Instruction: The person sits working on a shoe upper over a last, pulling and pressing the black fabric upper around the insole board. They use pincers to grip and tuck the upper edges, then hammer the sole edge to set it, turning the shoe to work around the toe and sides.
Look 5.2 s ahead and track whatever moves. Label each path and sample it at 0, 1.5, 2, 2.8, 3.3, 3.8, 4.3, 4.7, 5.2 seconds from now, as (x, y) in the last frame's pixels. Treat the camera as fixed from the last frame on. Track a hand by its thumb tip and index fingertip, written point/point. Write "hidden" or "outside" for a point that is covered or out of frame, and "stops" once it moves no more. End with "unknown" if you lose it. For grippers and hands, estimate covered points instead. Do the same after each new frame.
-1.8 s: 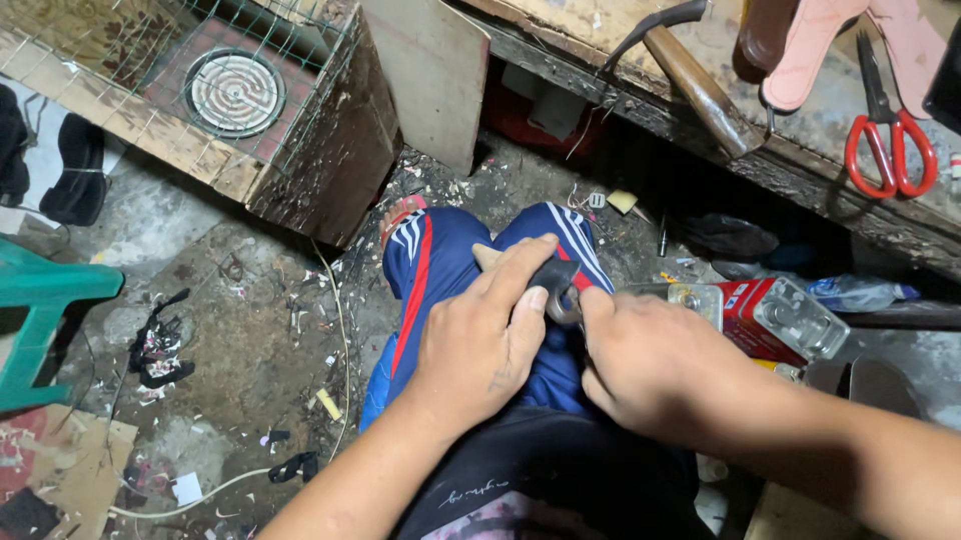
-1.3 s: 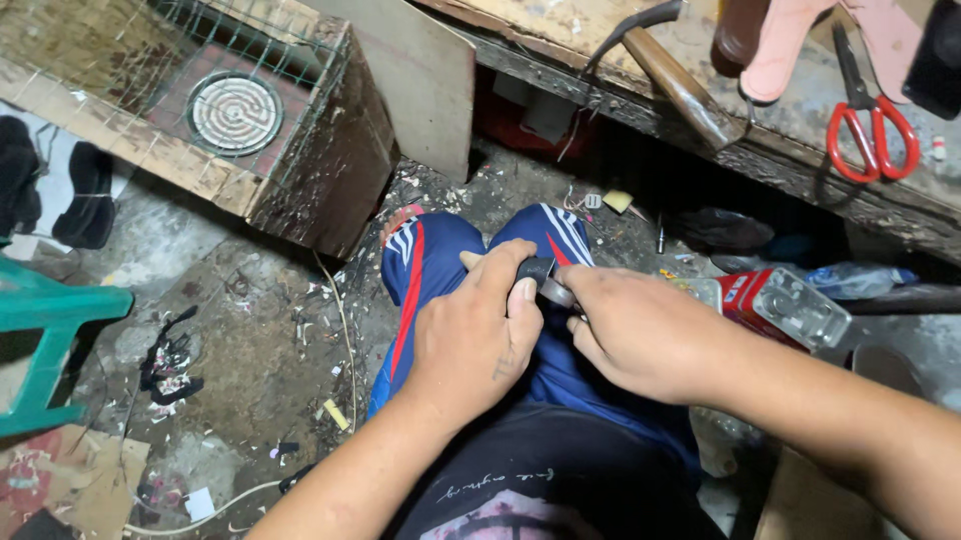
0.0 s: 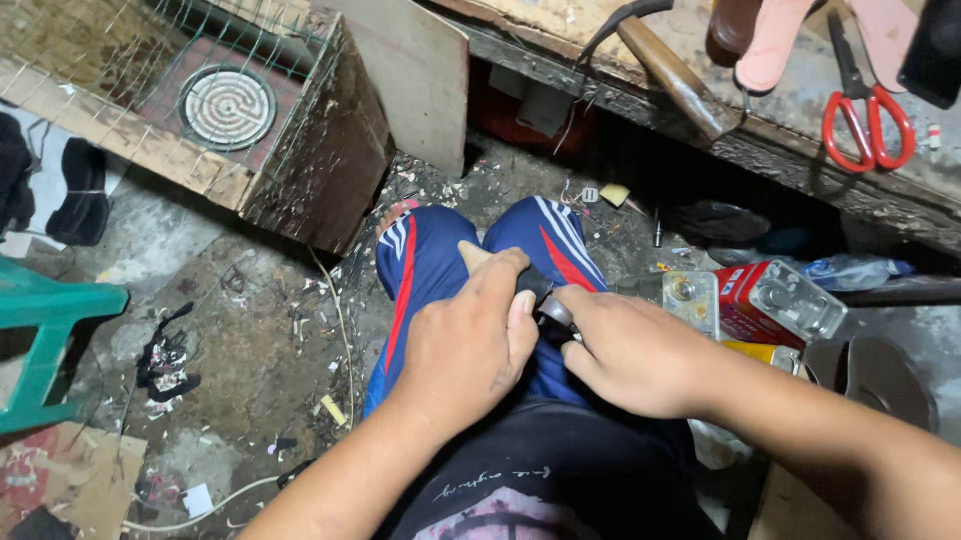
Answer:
black shoe on wooden last: (526, 285) (595, 277) (497, 268) (486, 260) (523, 268) (549, 264) (517, 246) (526, 264) (534, 271)
metal pincers: (560, 318) (734, 363) (554, 246) (567, 331) (598, 305) (611, 288) (552, 289) (554, 316) (587, 321)
left hand: (527, 304)/(518, 260) (583, 308)/(576, 250) (500, 296)/(479, 236) (467, 269)/(471, 223) (525, 286)/(516, 228) (559, 291)/(543, 228) (516, 264)/(510, 218) (525, 280)/(525, 240) (542, 313)/(534, 262)
right hand: (570, 351)/(562, 314) (685, 377)/(680, 369) (518, 287)/(521, 244) (556, 355)/(551, 310) (597, 335)/(564, 286) (618, 307)/(603, 235) (542, 310)/(549, 272) (547, 351)/(551, 325) (587, 348)/(579, 312)

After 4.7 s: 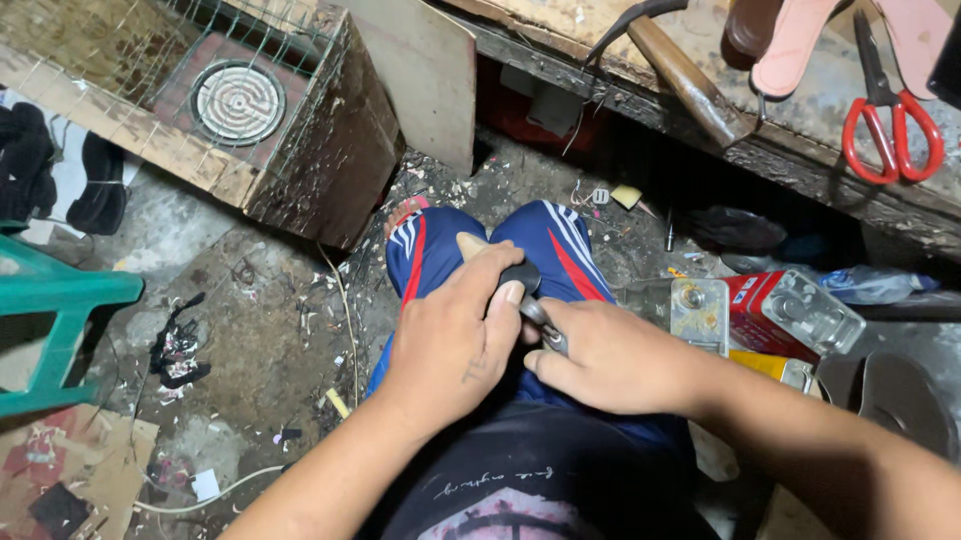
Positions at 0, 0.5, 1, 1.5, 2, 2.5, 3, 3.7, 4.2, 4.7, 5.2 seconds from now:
black shoe on wooden last: (515, 278) (523, 285) (501, 269) (502, 273) (500, 254) (491, 259) (491, 264) (475, 266) (480, 261) (484, 266) (474, 262)
metal pincers: (547, 328) (580, 335) (541, 341) (538, 332) (529, 309) (503, 309) (520, 321) (476, 349) (510, 354) (516, 336) (475, 323)
left hand: (513, 294)/(515, 253) (531, 328)/(524, 276) (505, 293)/(513, 251) (498, 300)/(495, 257) (499, 274)/(493, 238) (476, 272)/(477, 244) (486, 290)/(481, 255) (445, 261)/(450, 236) (450, 277)/(449, 246) (469, 307)/(463, 266) (448, 295)/(454, 258)
right hand: (537, 365)/(543, 338) (578, 363)/(573, 325) (536, 374)/(539, 345) (519, 367)/(500, 356) (507, 307)/(517, 301) (502, 347)/(508, 321) (499, 331)/(490, 326) (468, 363)/(449, 348) (492, 338)/(470, 348) (501, 353)/(495, 343) (487, 360)/(497, 326)

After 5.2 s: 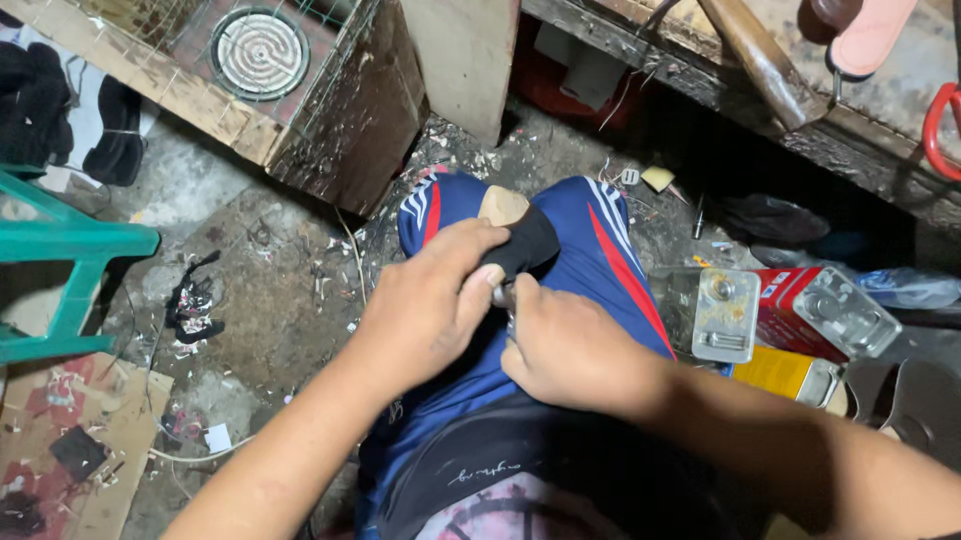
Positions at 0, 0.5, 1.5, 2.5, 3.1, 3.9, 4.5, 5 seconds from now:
black shoe on wooden last: (518, 240) (511, 242) (496, 257) (482, 252) (471, 249) (470, 242) (474, 250) (465, 246)
metal pincers: (506, 303) (508, 317) (493, 317) (487, 312) (468, 317) (465, 299) (491, 352) (503, 320)
left hand: (488, 274)/(498, 234) (484, 286)/(485, 244) (445, 290)/(455, 249) (437, 284)/(442, 246) (425, 270)/(425, 236) (432, 271)/(423, 241) (436, 278)/(420, 245) (436, 269)/(395, 247)
right hand: (517, 343)/(529, 308) (509, 337)/(515, 315) (485, 346)/(485, 326) (486, 342)/(477, 313) (462, 349)/(453, 327) (460, 322)/(463, 313) (462, 332)/(450, 346) (507, 352)/(521, 325)

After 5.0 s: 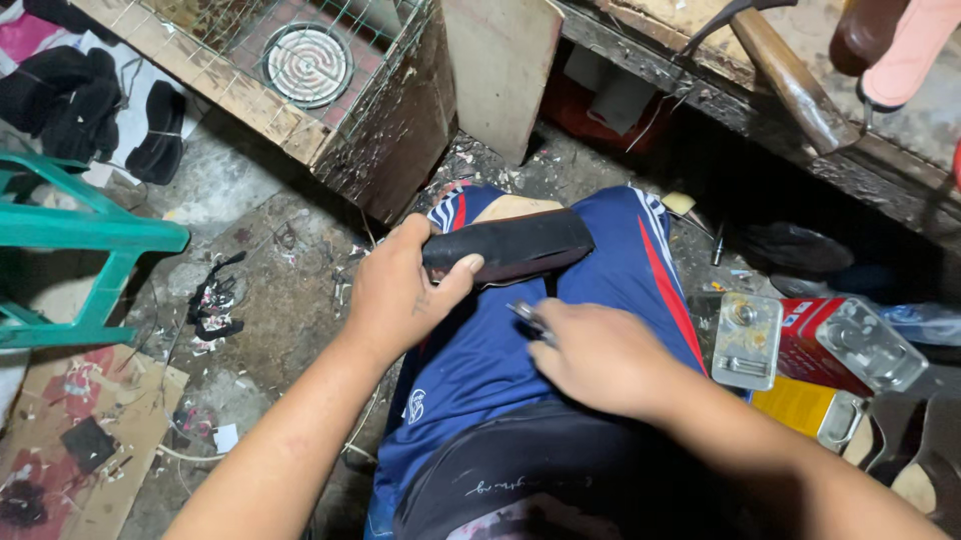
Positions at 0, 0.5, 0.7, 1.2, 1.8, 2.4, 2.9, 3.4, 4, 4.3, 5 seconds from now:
black shoe on wooden last: (508, 245) (545, 287) (565, 255) (562, 252) (564, 253) (563, 253) (563, 257) (513, 243) (506, 260) (509, 259) (452, 259)
metal pincers: (535, 322) (648, 380) stops
wooden-handled hammer: (784, 75) (784, 75) (777, 44) (676, 232) (652, 249) (812, 153) (644, 202) (623, 252) (577, 225) (547, 268) (658, 239)
left hand: (479, 265)/(440, 242) (551, 266)/(546, 222) (581, 187)/(593, 173) (563, 129)/(599, 176) (577, 136)/(602, 176) (576, 133)/(600, 172) (566, 146)/(591, 170) (467, 232)/(465, 188) (462, 257)/(461, 228) (464, 253)/(461, 230) (465, 282)/(455, 219)
right hand: (540, 352)/(554, 328) (716, 264)/(742, 209) (765, 134)/(816, 67) (691, 273)/(686, 258) (656, 288)/(668, 281) (721, 187)/(712, 192) (637, 257)/(652, 259) (624, 302)/(625, 288) (523, 290)/(532, 265) (530, 309)/(549, 285) (670, 281)/(675, 194)

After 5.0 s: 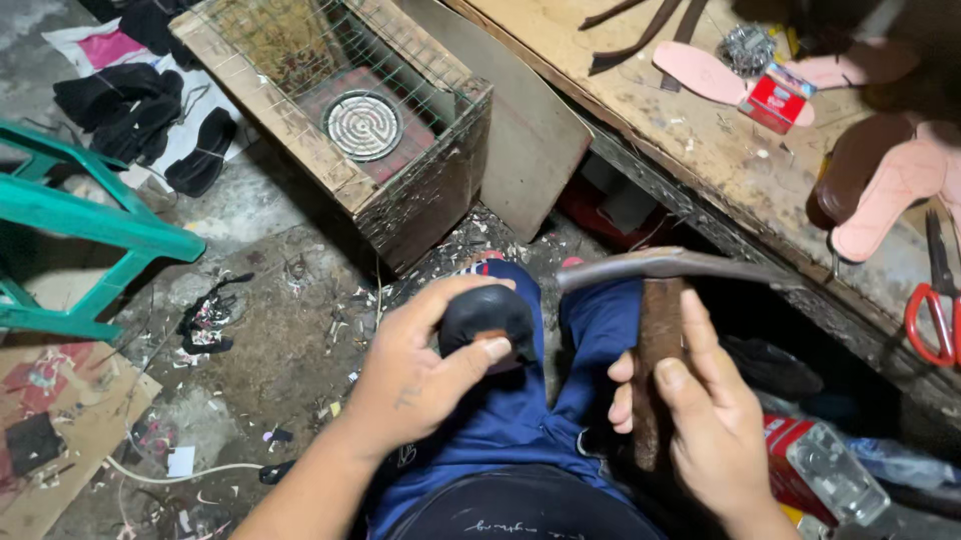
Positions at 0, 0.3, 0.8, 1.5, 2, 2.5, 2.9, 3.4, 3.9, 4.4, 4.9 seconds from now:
black shoe on wooden last: (490, 324) (532, 328) (508, 299) (512, 261) (514, 282) (564, 288) (555, 283) (562, 274) (480, 301) (593, 392) (532, 301)
wooden-handled hammer: (658, 337) (726, 354) (736, 225) (766, 202) stops
left hand: (498, 345)/(498, 292) (547, 355)/(549, 301) (518, 297)/(510, 256) (521, 281)/(504, 223) (526, 290)/(509, 229) (515, 304)/(516, 297) (525, 331)/(516, 337) (541, 354)/(527, 314) (469, 322)/(495, 296) (570, 415)/(588, 372) (430, 258)/(498, 237)
right hand: (664, 375)/(675, 303) (690, 400)/(688, 358) (726, 278)/(753, 217) (549, 292)/(568, 267) (548, 358)/(549, 286) (562, 360)/(544, 315) (549, 359)/(559, 306) (553, 360)/(610, 291) (626, 461)/(634, 426) (650, 346)/(683, 293) (625, 352)/(608, 339)

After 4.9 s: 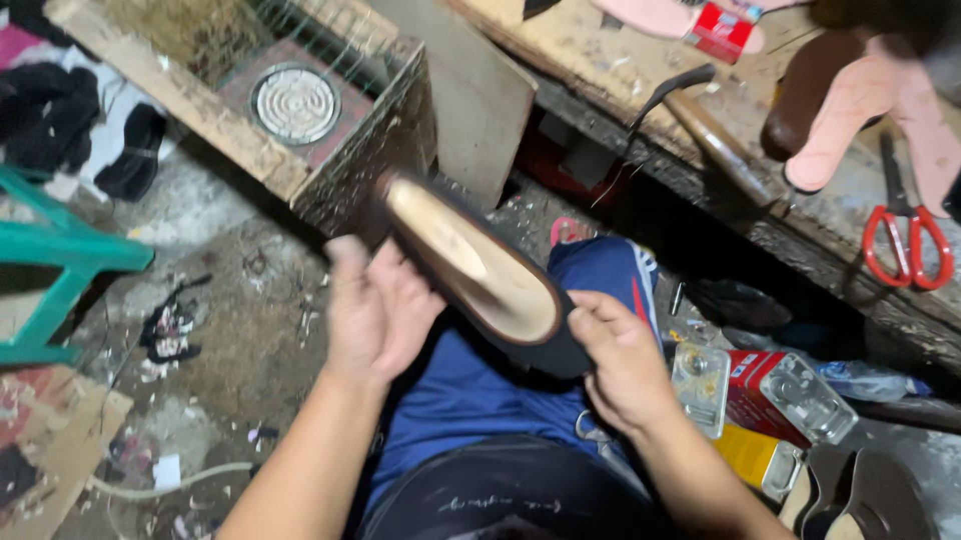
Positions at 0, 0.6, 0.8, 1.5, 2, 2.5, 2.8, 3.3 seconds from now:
black shoe on wooden last: (480, 273) (510, 339) (506, 337) (484, 350) (492, 357) (505, 364) (513, 366) (356, 366)
left hand: (350, 244)/(430, 211) (500, 328)/(512, 286) (505, 329)/(504, 290) (470, 273)/(478, 216) (493, 301)/(501, 240) (515, 307)/(529, 254) (523, 323)/(530, 257) (313, 290)/(337, 240)
right hand: (580, 315)/(562, 303) (569, 293)/(555, 244) (568, 297)/(553, 239) (527, 303)/(498, 301) (522, 302)/(519, 270) (540, 274)/(540, 269) (541, 282)/(541, 279) (670, 190)/(693, 164)

